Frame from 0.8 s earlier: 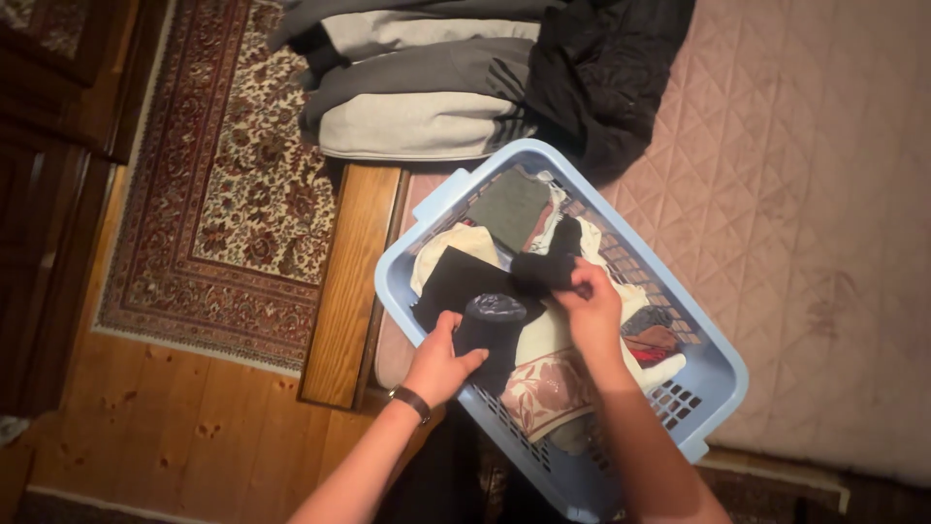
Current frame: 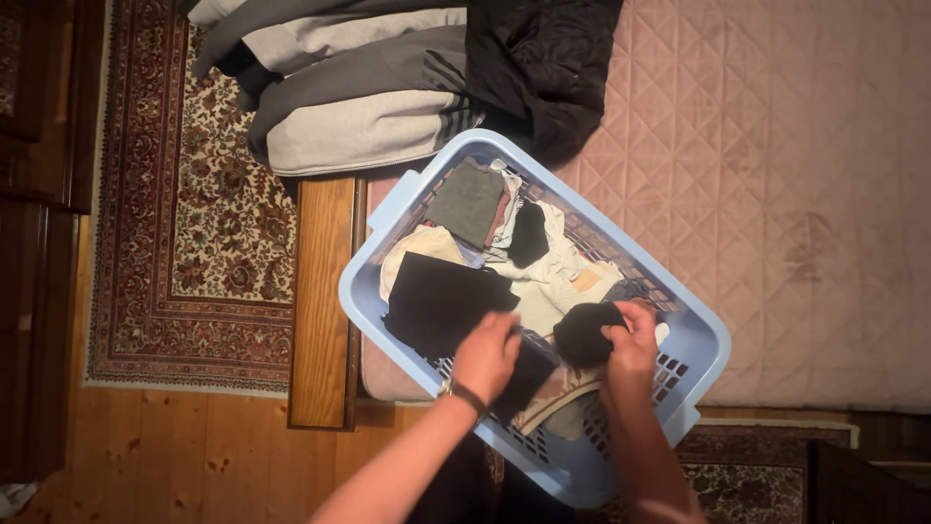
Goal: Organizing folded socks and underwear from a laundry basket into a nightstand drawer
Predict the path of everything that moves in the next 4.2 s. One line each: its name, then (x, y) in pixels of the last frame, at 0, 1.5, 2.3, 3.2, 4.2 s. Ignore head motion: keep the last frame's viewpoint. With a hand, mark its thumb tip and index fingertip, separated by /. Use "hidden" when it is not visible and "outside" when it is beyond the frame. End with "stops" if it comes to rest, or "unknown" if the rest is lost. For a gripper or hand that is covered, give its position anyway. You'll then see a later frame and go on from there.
black folded socks: (585, 333) (553, 402) (574, 406) (545, 404) (555, 370)
dark navy folded socks: (525, 374) (511, 378) (519, 363) (503, 378) (503, 378)
small black socks: (528, 234) (528, 357) hidden hidden hidden
left hand: (518, 342)/(517, 319) (500, 375)/(511, 380) (521, 396)/(515, 410) (469, 224)/(451, 189) (480, 210)/(450, 191)
right hand: (605, 327)/(617, 312) (547, 361)/(545, 352) (576, 370)/(570, 351) (543, 347)/(539, 343) (554, 312)/(542, 296)

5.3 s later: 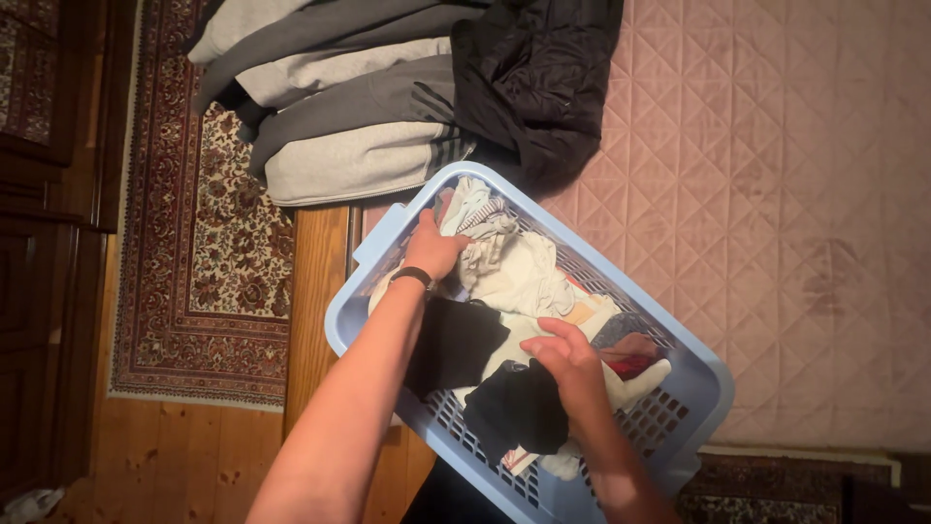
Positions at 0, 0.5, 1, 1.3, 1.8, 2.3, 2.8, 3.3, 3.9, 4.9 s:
black folded socks: (540, 412) (537, 412) (545, 418) (513, 482) outside (233, 496) (26, 383) outside hidden outside
stack of folded underwear: (471, 221) (454, 231) (445, 324) (434, 357) (342, 445) outside outside outside outside outside
left hand: (460, 241)/(437, 221) (434, 251)/(428, 221) (418, 350)/(422, 314) (432, 389)/(408, 362) (341, 489)/(323, 412) outside outside outside outside outside
right hand: (535, 345)/(538, 324) (527, 344)/(528, 325) (543, 346)/(537, 337) (504, 400)/(509, 399) (387, 518)/(436, 445) outside/(204, 515) (21, 479)/(78, 423) outside outside outside

